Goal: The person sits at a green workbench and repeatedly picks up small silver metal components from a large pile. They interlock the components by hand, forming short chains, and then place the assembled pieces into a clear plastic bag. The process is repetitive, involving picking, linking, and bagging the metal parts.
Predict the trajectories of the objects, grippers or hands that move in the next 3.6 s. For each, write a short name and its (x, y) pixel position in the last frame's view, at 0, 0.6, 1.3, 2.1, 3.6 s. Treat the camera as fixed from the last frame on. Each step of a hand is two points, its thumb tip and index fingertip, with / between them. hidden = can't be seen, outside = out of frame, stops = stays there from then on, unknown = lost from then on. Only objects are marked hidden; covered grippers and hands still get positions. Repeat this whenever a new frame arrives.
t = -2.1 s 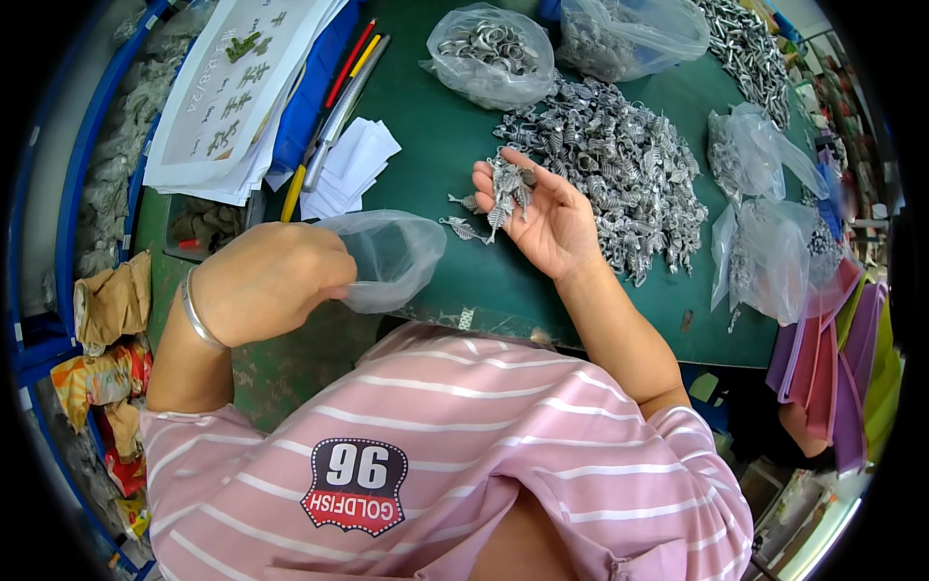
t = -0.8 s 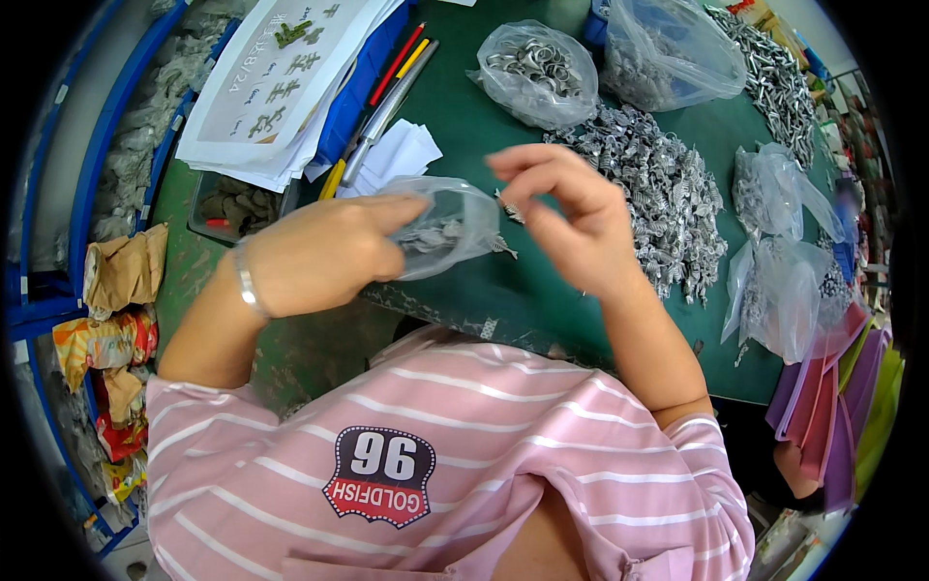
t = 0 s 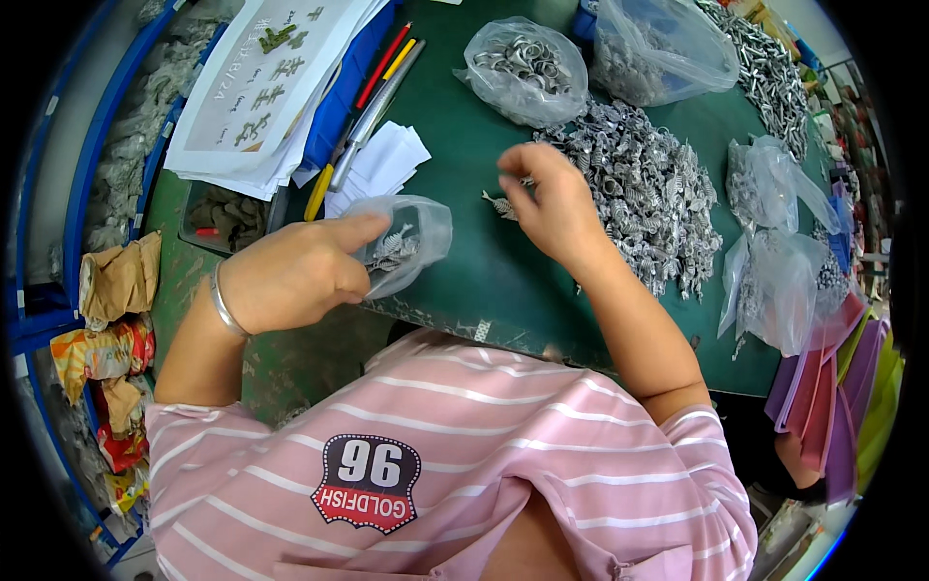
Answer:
small clear plastic bag: (402, 244) (394, 229) (405, 119) stops
left hand: (346, 298)/(350, 290) (350, 295)/(358, 283) (380, 137)/(368, 103) (593, 247)/(595, 240) (593, 160)/(641, 213)
right hand: (509, 183)/(508, 170) (423, 286)/(411, 265) (679, 214)/(692, 204) (666, 196)/(671, 182) (647, 255)/(661, 244)

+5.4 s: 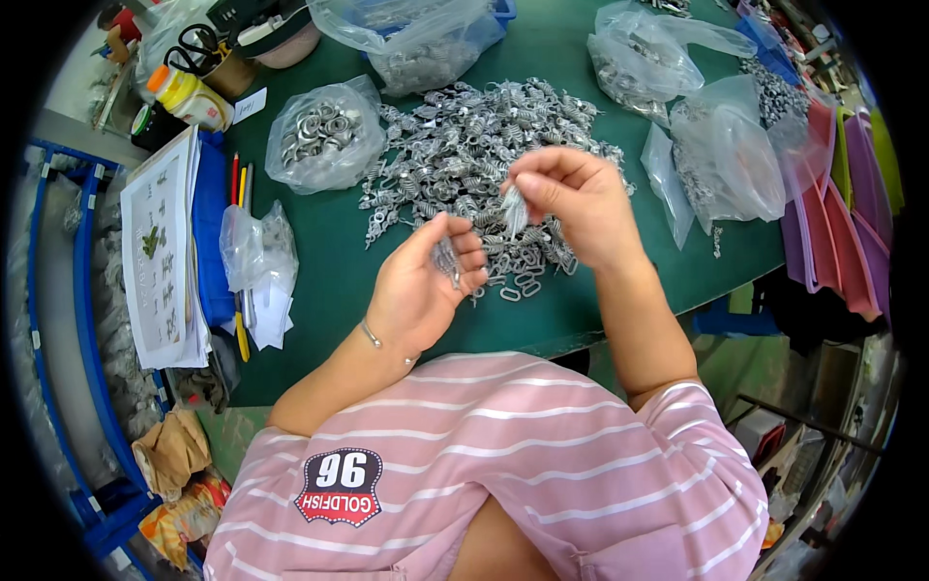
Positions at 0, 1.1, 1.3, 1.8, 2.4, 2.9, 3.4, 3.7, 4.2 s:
ribbed silver metal part: (446, 260) (454, 285) (430, 270) (393, 268) hidden hidden hidden hidden hidden
ribbed silver metal part: (514, 209) (481, 250) (499, 175) hidden hidden hidden hidden hidden hidden
ribbed silver metal part: hidden hidden hidden hidden hidden hidden (492, 239) (485, 252) (480, 254)
left hand: (431, 218)/(466, 228) (466, 236)/(474, 250) (430, 225)/(441, 249) (387, 227)/(406, 248) (266, 243)/(253, 228) (322, 198)/(319, 188) (476, 254)/(475, 229) (461, 259)/(467, 242) (456, 264)/(459, 246)
right hand: (521, 178)/(512, 169) (491, 250)/(487, 230) (510, 169)/(510, 157) (531, 14)/(521, 9) (612, 178)/(607, 166) (515, 227)/(501, 205) (509, 252)/(515, 233) (499, 268)/(499, 239) (498, 265)/(499, 246)

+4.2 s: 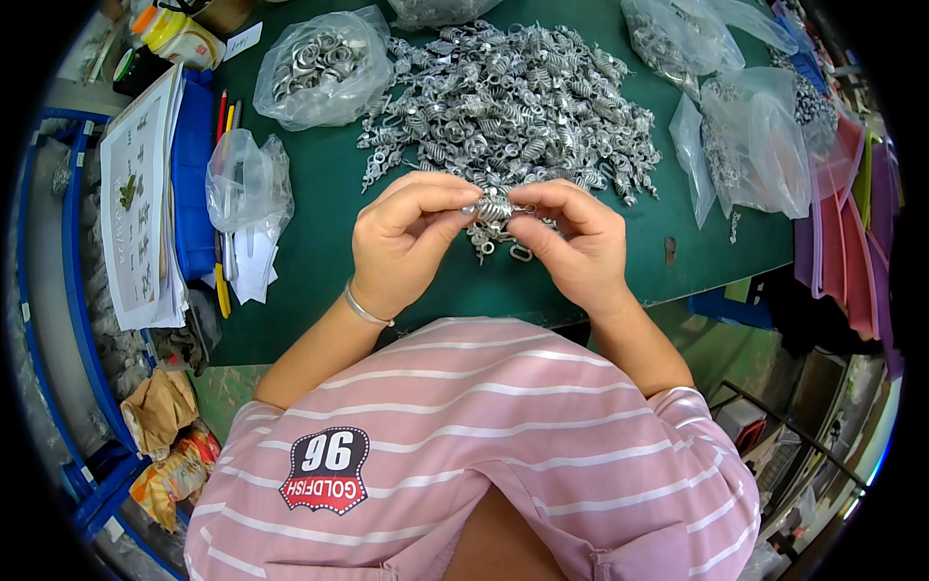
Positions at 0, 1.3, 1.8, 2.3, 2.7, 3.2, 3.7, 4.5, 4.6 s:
ribbed silver metal part: (493, 208) (500, 220) (505, 206) (437, 218) (428, 202) (428, 213) (422, 211) stops
left hand: (464, 217)/(470, 197) (478, 239)/(475, 206) (475, 225)/(476, 192) (424, 182)/(449, 181) (451, 192)/(463, 184) (458, 210)/(468, 208) (450, 204)/(467, 199) (444, 196)/(458, 201) (444, 198)/(458, 203)
right hand: (513, 222)/(516, 200) (528, 228)/(525, 216) (539, 210)/(533, 197) (490, 183)/(487, 167) (506, 194)/(507, 171) (509, 217)/(511, 190) (528, 214)/(519, 193) (517, 227)/(517, 208) (519, 226)/(521, 208)

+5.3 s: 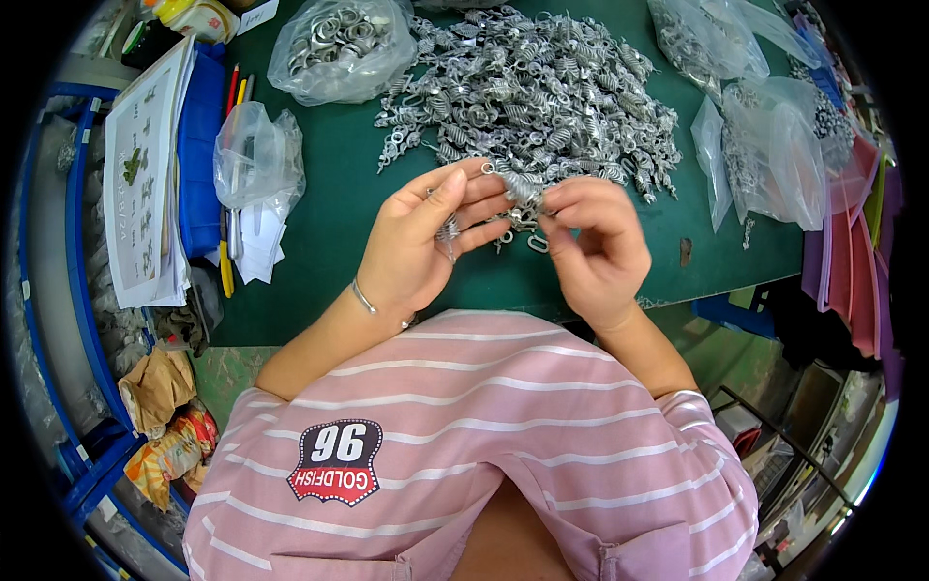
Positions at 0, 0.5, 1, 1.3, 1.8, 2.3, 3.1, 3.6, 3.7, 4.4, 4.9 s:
ribbed silver metal part: (447, 228) (436, 227) (437, 210) (432, 211) (433, 213) (431, 213) (435, 222) hidden hidden hidden hidden
ribbed silver metal part: (520, 189) (443, 227) (455, 206) (452, 205) (451, 209) (456, 206) (457, 216) (463, 240) (457, 249) hidden hidden
ribbed silver metal part: hidden hidden (515, 204) (512, 203) (510, 207) (511, 209) (512, 212) (486, 221) (464, 226) (445, 229) (437, 221)
left hand: (456, 170)/(484, 165) (446, 183)/(446, 180) (493, 210)/(491, 197) (495, 212)/(491, 190) (489, 216)/(489, 196) (492, 214)/(488, 189) (500, 227)/(494, 204) (466, 186)/(491, 183) (454, 185)/(480, 183) (460, 186)/(459, 176) (450, 171)/(458, 175)
right hand: (545, 226)/(557, 218) (534, 200)/(530, 175) (520, 217)/(528, 183) (543, 208)/(531, 192) (551, 206)/(534, 202) (545, 211)/(542, 202) (528, 221)/(525, 201) (513, 264)/(500, 254) (506, 257)/(494, 248) (508, 198)/(498, 156) (510, 209)/(517, 153)

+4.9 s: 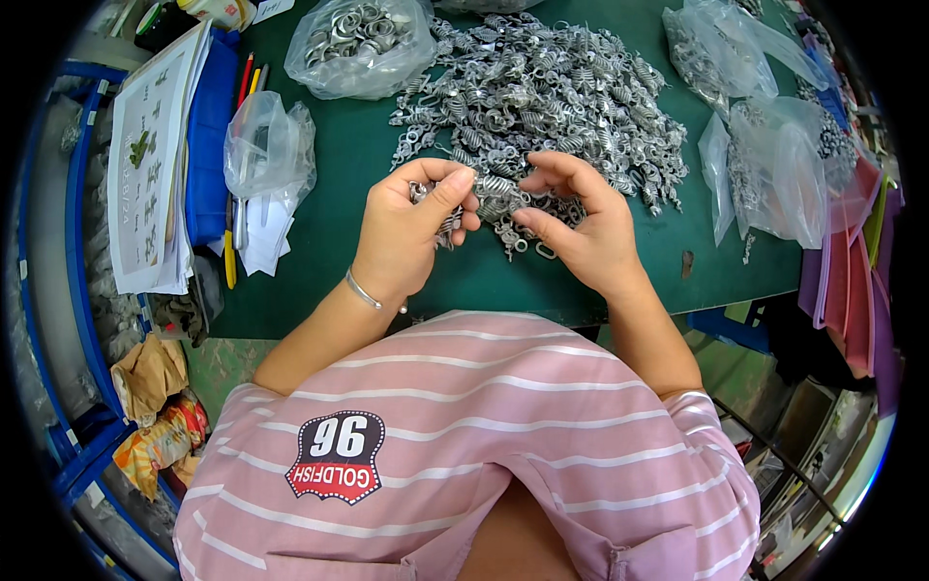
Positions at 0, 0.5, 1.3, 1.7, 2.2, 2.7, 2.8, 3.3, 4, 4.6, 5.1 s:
ribbed silver metal part: (449, 222) (456, 232) (435, 211) (437, 213) (430, 205) (409, 220) (403, 218) (448, 192) (440, 197) (441, 210) (441, 208)
ribbed silver metal part: (496, 187) (514, 201) (519, 200) (520, 201) (494, 198) hidden hidden hidden hidden hidden hidden
ribbed silver metal part: hidden hidden hidden hidden hidden hidden hidden (544, 143) (533, 162) (523, 180) (540, 172)
left hand: (465, 173)/(471, 178) (458, 177)/(490, 183) (484, 211)/(487, 193) (486, 211)/(491, 190) (470, 201)/(470, 184) (416, 173)/(418, 167) (408, 174)/(410, 168) (484, 185)/(486, 161) (480, 190)/(480, 169) (496, 214)/(489, 195) (494, 213)/(491, 174)
right hand: (520, 214)/(531, 159) (539, 212)/(535, 195) (545, 211)/(552, 185) (556, 211)/(552, 194) (523, 214)/(526, 194) outside (518, 43)/(514, 24) (558, 152)/(559, 138) (564, 157)/(560, 148) (558, 183)/(559, 154) (569, 171)/(566, 161)

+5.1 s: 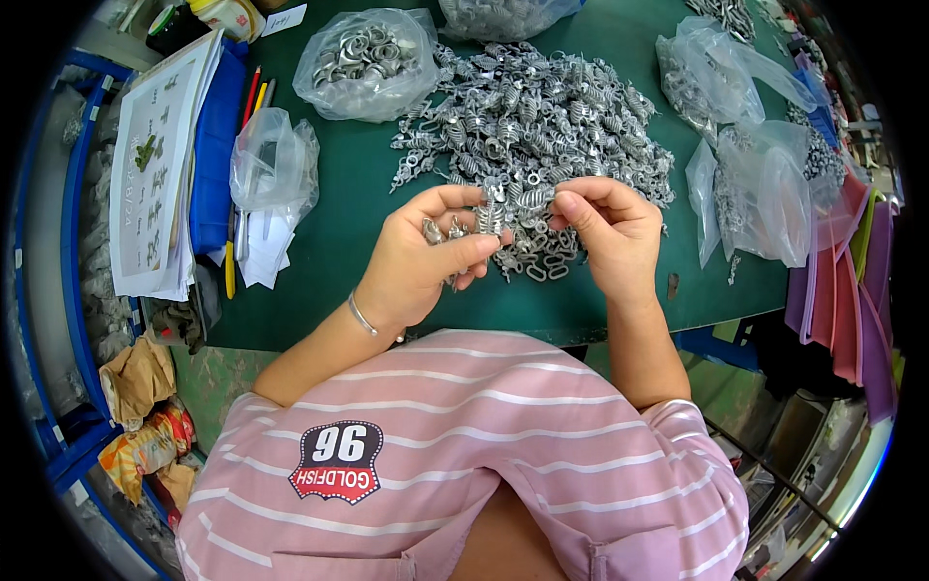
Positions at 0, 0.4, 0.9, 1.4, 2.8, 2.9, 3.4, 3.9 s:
ribbed silver metal part: (440, 231) (447, 263) (457, 250) (431, 219) (437, 249) (432, 250) (439, 248) (444, 257)
ribbed silver metal part: (533, 199) (540, 174) (521, 196) (512, 215) (447, 242) (453, 237) (462, 234) (463, 238)
ribbed silver metal part: hidden hidden hidden hidden hidden hidden (529, 189) (499, 215)
left hand: (489, 237)/(487, 200) (478, 223)/(483, 193) (481, 201)/(493, 187) (481, 219)/(475, 195) (439, 202)/(453, 195) (444, 208)/(445, 196) (457, 203)/(455, 200) (462, 196)/(474, 198)
right hand: (560, 198)/(558, 189) (565, 195)/(564, 191) (564, 215)/(560, 207) (547, 228)/(545, 212) (529, 236)/(529, 220) (524, 216)/(528, 195) (531, 205)/(543, 177) (515, 227)/(526, 196)

